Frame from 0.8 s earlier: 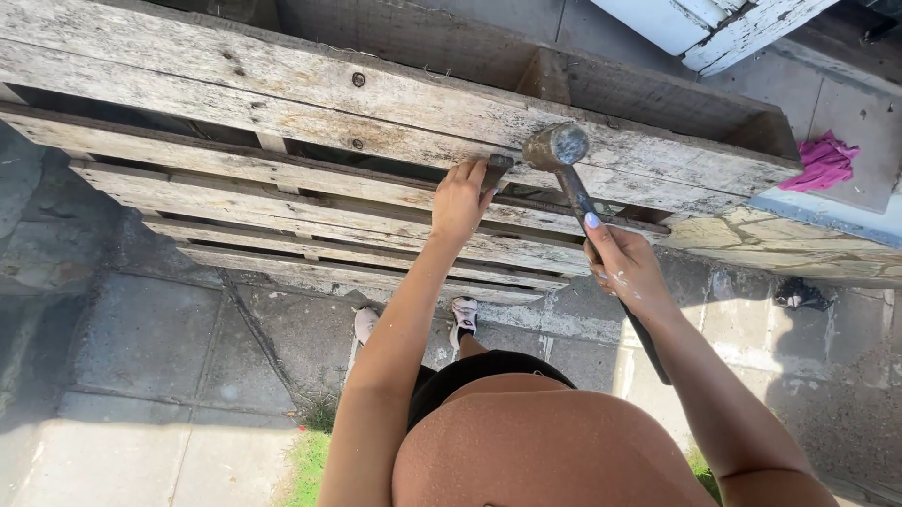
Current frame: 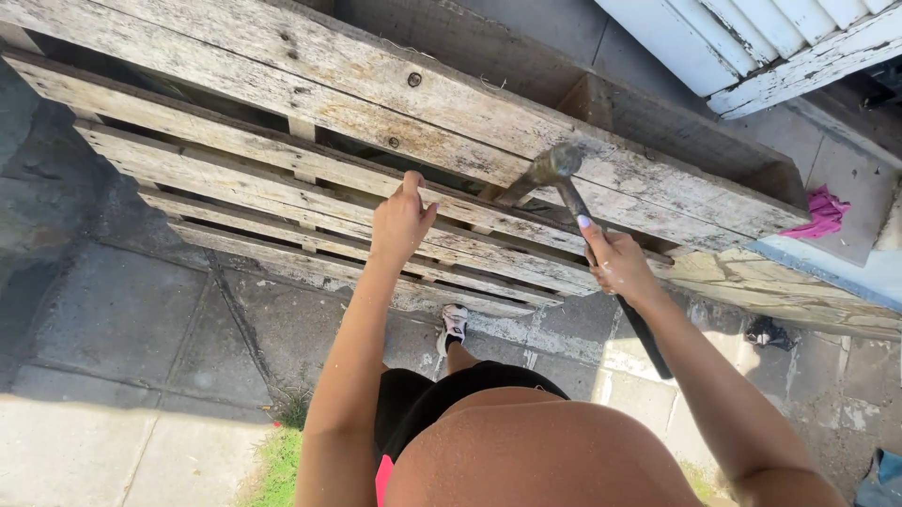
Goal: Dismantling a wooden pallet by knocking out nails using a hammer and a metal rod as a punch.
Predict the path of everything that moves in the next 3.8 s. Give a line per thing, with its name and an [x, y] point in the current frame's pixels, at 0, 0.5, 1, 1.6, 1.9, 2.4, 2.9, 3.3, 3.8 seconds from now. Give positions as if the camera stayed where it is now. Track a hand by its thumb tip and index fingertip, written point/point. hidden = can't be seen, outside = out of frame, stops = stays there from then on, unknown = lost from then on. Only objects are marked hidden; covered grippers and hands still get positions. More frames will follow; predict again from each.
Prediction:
black-handled sledge hammer: [582, 214] [620, 173] [681, 131] [649, 166] [621, 168] [593, 170] [564, 194] [639, 179] [578, 281]
left hand: [430, 208]/[417, 189] [393, 286]/[378, 272] [368, 310]/[349, 301] [350, 330]/[332, 316] [345, 339]/[326, 326] [339, 334]/[322, 323] [355, 301]/[345, 290] [366, 292]/[354, 280] [413, 286]/[403, 270]
right hand: [599, 213]/[600, 266] [627, 191]/[620, 240] [662, 180]/[649, 233] [648, 190]/[638, 246] [640, 183]/[644, 246] [612, 193]/[621, 250] [585, 212]/[600, 258] [626, 209]/[618, 248] [589, 302]/[588, 343]

